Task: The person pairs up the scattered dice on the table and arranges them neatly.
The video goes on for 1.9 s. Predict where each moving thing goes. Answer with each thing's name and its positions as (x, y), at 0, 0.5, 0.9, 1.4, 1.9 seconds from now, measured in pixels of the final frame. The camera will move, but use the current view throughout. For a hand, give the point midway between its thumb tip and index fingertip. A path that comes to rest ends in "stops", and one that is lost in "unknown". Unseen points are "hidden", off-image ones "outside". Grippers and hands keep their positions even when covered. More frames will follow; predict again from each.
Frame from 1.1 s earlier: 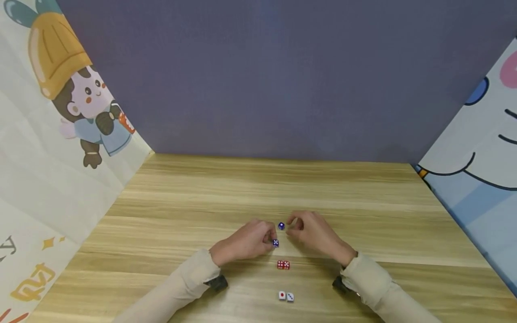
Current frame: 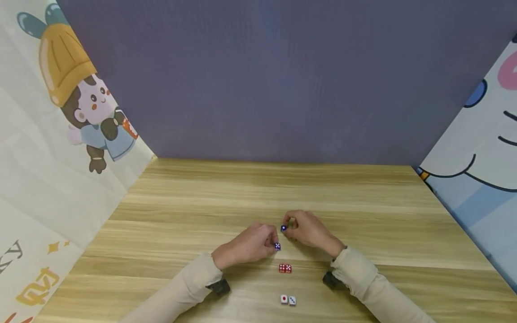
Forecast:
blue die showing one pip: (284, 228) (285, 230) (290, 239) (290, 247) (287, 248)
right hand: (286, 233) (288, 235) (294, 244) (293, 252) (290, 254)

